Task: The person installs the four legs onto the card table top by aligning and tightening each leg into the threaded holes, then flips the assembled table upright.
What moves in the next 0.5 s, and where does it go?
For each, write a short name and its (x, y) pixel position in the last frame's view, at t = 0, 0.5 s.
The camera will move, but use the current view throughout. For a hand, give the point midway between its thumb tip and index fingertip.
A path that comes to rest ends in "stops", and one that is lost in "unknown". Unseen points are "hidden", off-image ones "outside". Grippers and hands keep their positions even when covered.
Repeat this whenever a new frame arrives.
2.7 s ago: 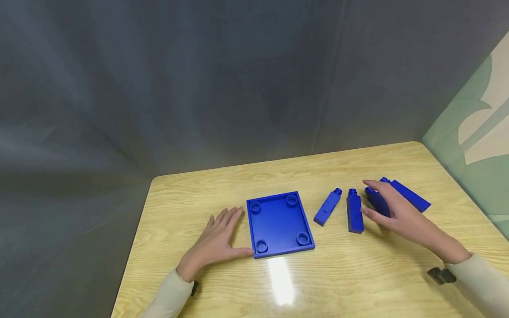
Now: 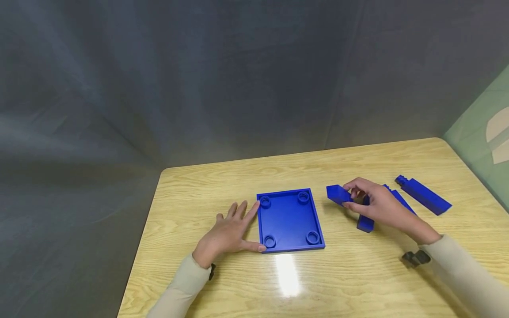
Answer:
blue table leg: (340, 196) (337, 186)

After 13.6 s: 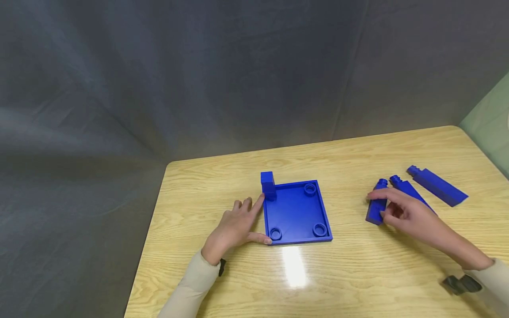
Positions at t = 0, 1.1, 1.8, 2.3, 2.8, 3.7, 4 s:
blue table leg: (377, 203) (373, 208) (367, 207) (365, 202) (358, 204) (345, 182) (332, 173)
right hand: (381, 206) (376, 209) (373, 209) (373, 205) (367, 202) (358, 183) (346, 174)

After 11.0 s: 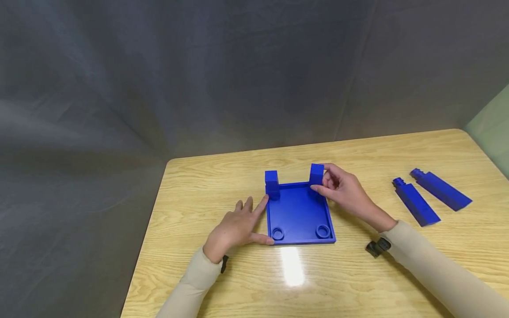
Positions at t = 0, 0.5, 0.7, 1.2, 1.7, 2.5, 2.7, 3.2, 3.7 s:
right hand: (321, 185) (325, 187) (325, 186) (325, 187) (321, 183) (324, 184) (324, 184) (335, 188) (364, 191)

